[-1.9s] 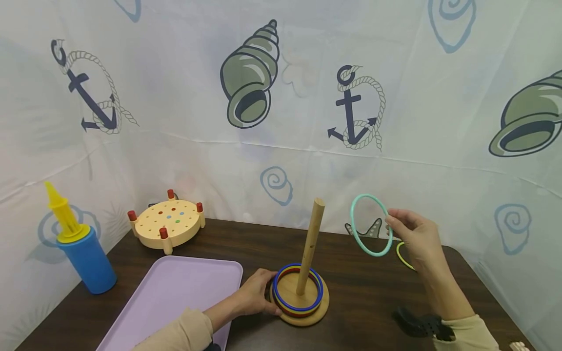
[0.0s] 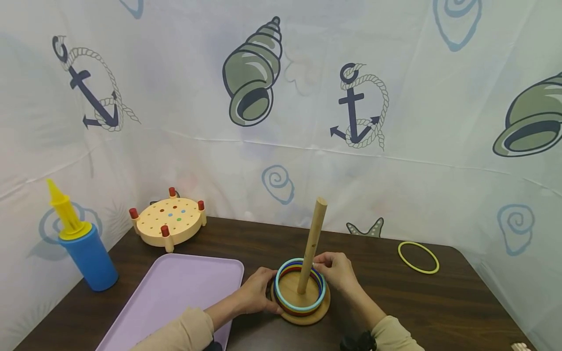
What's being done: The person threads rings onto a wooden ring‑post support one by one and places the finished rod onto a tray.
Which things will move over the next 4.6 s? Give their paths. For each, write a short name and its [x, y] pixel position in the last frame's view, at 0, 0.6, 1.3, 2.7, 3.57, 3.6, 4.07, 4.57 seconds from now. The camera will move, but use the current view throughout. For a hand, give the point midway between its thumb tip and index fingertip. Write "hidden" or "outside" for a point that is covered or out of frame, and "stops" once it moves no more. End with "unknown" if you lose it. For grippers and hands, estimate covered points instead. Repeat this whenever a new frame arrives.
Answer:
right hand: [306, 264] [306, 267] [306, 267] [305, 268] [353, 250] [358, 250] [417, 260] [435, 270]

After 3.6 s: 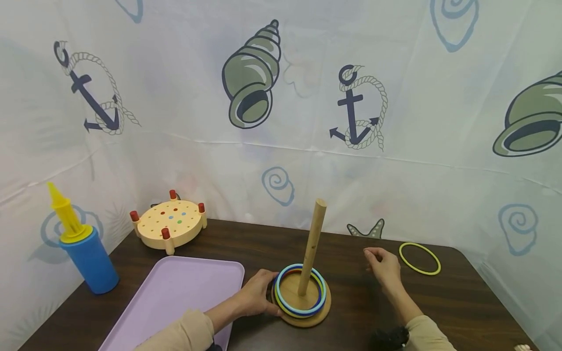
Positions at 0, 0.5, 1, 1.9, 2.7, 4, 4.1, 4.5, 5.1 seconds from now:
yellow ring: [420, 258] [420, 258] [420, 259] [421, 260] [415, 266] [332, 217] [326, 219] [311, 254] [302, 284]
right hand: [358, 251] [418, 260] [436, 271] [434, 272] [429, 272] [343, 207] [337, 209] [322, 239] [311, 267]

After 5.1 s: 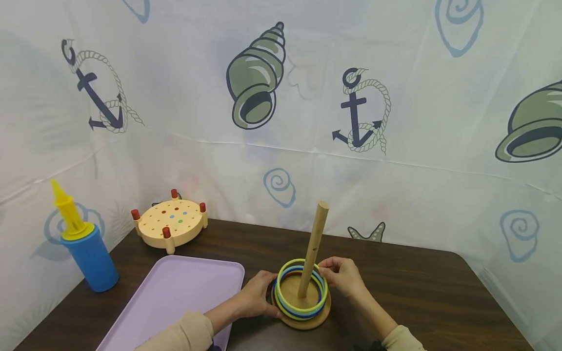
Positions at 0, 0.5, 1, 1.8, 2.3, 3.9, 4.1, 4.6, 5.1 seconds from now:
mint green ring: [301, 292] [301, 292] [301, 292] [301, 292] [301, 292] [320, 291] [322, 289] [328, 283] hidden
yellow ring: [302, 286] [301, 289] [301, 290] [300, 291] [300, 291] [320, 289] [323, 287] [328, 281] hidden
wooden ring post with round base: [306, 281] [306, 281] [306, 281] [306, 281] [305, 282] [327, 278] [329, 275] [335, 269] hidden
lavender tray: [176, 307] [176, 307] [176, 307] [176, 307] [176, 307] [185, 310] [205, 308] [260, 300] hidden
left hand: [275, 296] [276, 296] [275, 296] [271, 293] [226, 275] [139, 305] [157, 299] [215, 283] unknown
right hand: [312, 269] [309, 271] [309, 272] [305, 259] [300, 261] [326, 257] [328, 255] [334, 249] unknown

